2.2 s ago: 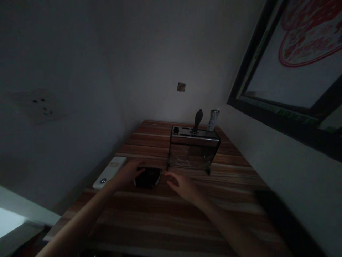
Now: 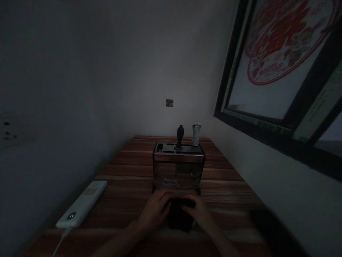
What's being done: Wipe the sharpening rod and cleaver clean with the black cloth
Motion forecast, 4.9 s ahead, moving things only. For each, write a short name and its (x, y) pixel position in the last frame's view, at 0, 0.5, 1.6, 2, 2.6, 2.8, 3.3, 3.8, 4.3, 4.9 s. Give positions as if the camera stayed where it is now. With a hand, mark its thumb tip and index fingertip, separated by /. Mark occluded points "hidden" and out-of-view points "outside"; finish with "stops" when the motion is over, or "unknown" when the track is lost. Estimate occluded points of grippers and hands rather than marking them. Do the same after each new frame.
black cloth with white trim: (180, 215) (179, 213) (178, 211) (177, 211) (178, 211) (178, 211) (179, 208) (186, 199) stops
black-handled sharpening rod: (180, 139) (180, 139) (177, 141) (178, 134) (180, 120) (178, 110) (193, 141) (185, 199) (185, 192) (184, 192)
left hand: (169, 203)/(176, 199) (172, 199)/(178, 198) (178, 142)/(175, 145) (179, 128)/(175, 131) (181, 102)/(177, 108) (177, 89)/(174, 94) (173, 154)/(166, 156) (176, 226)/(174, 220) (179, 223)/(176, 230) (176, 219)/(179, 219)
right hand: (184, 206)/(181, 200) (183, 203)/(181, 194) (184, 203)/(182, 195) (184, 204)/(183, 195) (185, 203)/(184, 195) (185, 203)/(184, 195) (184, 200)/(184, 193) (193, 191)/(194, 185) (192, 191)/(191, 188) (195, 192)/(192, 190)

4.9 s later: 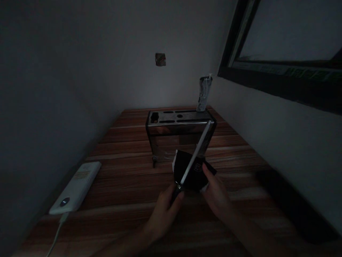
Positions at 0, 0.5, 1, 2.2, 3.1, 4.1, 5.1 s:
black cloth with white trim: (192, 171) (190, 173) (187, 176) (193, 178) (225, 152) (209, 161) (192, 176)
black-handled sharpening rod: (190, 165) (190, 164) (190, 166) (205, 167) (200, 173) (196, 173) (201, 166)
left hand: (183, 192)/(185, 190) (184, 191)/(185, 192) (183, 193)/(185, 189) (184, 196)/(187, 188) (186, 194)/(185, 195) (185, 194)/(184, 197) (183, 195)/(187, 194)
right hand: (203, 165)/(199, 162) (216, 160)/(193, 161) (192, 183)/(191, 172) (188, 182)/(190, 175) (227, 150)/(227, 144) (205, 161)/(206, 155) (187, 180)/(189, 172)

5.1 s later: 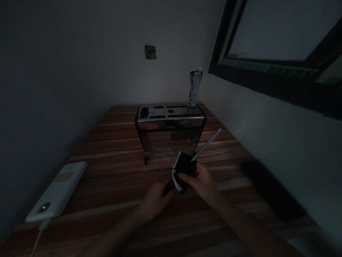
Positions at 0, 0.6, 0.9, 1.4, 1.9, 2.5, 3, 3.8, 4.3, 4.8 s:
black cloth with white trim: (184, 171) (194, 160) (210, 150) (225, 143) (208, 150) (183, 171) (185, 170) (220, 145) (222, 143) (183, 172)
black-handled sharpening rod: (192, 161) (188, 167) (192, 167) (195, 169) (190, 167) (191, 162) (192, 161) (192, 170) (194, 168) (191, 162)
right hand: (179, 175)/(181, 167) (191, 161)/(191, 156) (209, 148)/(209, 145) (229, 139)/(228, 136) (208, 147)/(209, 142) (177, 177)/(181, 167) (179, 174)/(182, 166) (221, 142)/(222, 137) (224, 139)/(223, 135) (178, 175)/(181, 166)

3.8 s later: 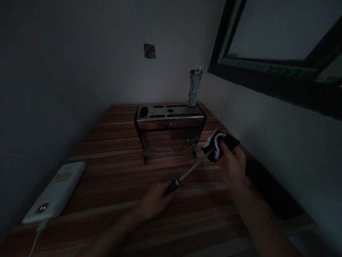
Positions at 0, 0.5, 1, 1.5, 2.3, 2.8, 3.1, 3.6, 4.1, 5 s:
black cloth with white trim: (220, 144) (222, 142) (183, 171) (182, 172) (186, 170) (215, 148) (226, 143) (212, 148) (182, 173) (187, 168)
black-handled sharpening rod: (192, 169) (194, 168) (190, 161) (190, 161) (193, 161) (193, 168) (194, 170) (191, 169) (189, 162) (192, 160)
right hand: (221, 142)/(222, 137) (223, 138)/(223, 135) (178, 174)/(181, 165) (177, 174)/(179, 168) (180, 173)/(183, 165) (215, 144)/(215, 140) (229, 137)/(227, 135) (213, 143)/(212, 140) (176, 177)/(177, 171) (182, 171)/(184, 165)

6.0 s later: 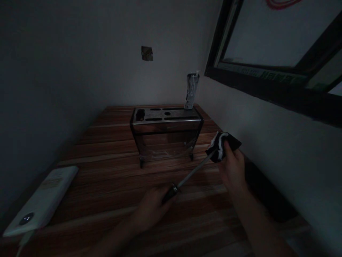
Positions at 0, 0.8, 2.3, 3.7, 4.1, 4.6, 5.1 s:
black cloth with white trim: (223, 146) (179, 177) (214, 151) (179, 177) (179, 178) (183, 174) (203, 156)
black-handled sharpening rod: (192, 173) (186, 166) (191, 172) (185, 165) (186, 166) (189, 164) (188, 170)
left hand: (174, 197)/(176, 198) (170, 195)/(175, 193) (175, 195)/(175, 198) (173, 192)/(176, 192) (173, 194)/(177, 190) (174, 193)/(177, 192) (174, 194)/(174, 198)
right hand: (225, 141)/(222, 137) (173, 181)/(176, 172) (213, 147)/(214, 143) (174, 180)/(176, 176) (174, 181)/(176, 177) (178, 176)/(180, 172) (201, 153)/(199, 149)

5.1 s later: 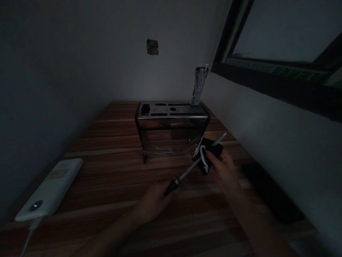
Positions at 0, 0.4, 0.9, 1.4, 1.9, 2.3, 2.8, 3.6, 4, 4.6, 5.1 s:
black cloth with white trim: (207, 153) (229, 145) (214, 148) (182, 174) (183, 174) (185, 172) (197, 162) (228, 147) (199, 160) (182, 175) (185, 174)
left hand: (177, 190)/(177, 194) (178, 193)/(178, 195) (178, 191)/(177, 195) (176, 190)/(180, 189) (176, 190)/(180, 189) (176, 191)/(180, 189) (177, 189)/(176, 194) (178, 193)/(179, 195) (177, 189)/(176, 194) (174, 191)/(179, 189) (176, 191)/(180, 188)
right hand: (206, 151)/(204, 147) (231, 139)/(229, 136) (215, 144)/(215, 141) (177, 177)/(178, 174) (178, 177)/(179, 172) (179, 175)/(181, 171) (193, 162)/(193, 158) (232, 140)/(229, 138) (198, 155)/(196, 153) (178, 178)/(179, 175) (180, 176)/(181, 172)

